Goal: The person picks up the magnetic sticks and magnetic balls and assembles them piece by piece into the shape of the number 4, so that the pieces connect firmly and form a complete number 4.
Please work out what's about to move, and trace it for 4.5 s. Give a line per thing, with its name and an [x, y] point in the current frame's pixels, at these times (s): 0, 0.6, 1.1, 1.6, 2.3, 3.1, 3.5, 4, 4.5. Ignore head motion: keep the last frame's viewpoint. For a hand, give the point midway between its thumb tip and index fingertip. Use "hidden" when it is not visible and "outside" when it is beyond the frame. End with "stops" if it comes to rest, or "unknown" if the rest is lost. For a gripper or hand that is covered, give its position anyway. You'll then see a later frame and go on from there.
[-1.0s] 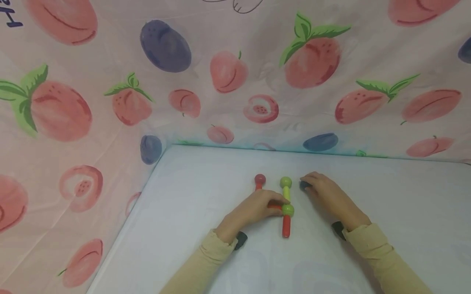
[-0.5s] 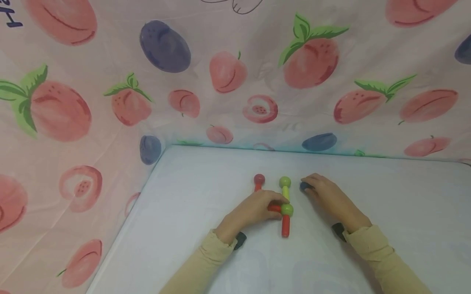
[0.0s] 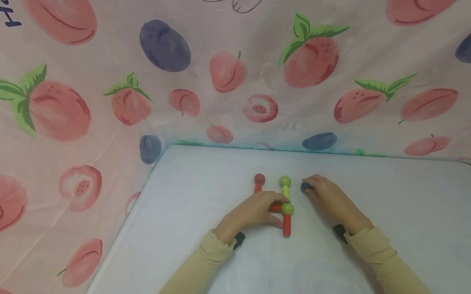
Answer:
dark blue magnetic ball: [305, 187] [306, 190] [306, 191] [307, 193] [306, 199] [307, 211] [307, 221] [304, 229] [298, 236]
left hand: [286, 214] [287, 214] [287, 214] [290, 221] [290, 228] [290, 228] unknown
right hand: [306, 186] [307, 189] [307, 190] [308, 192] [307, 198] [307, 214] [307, 224] [303, 234] [297, 240]

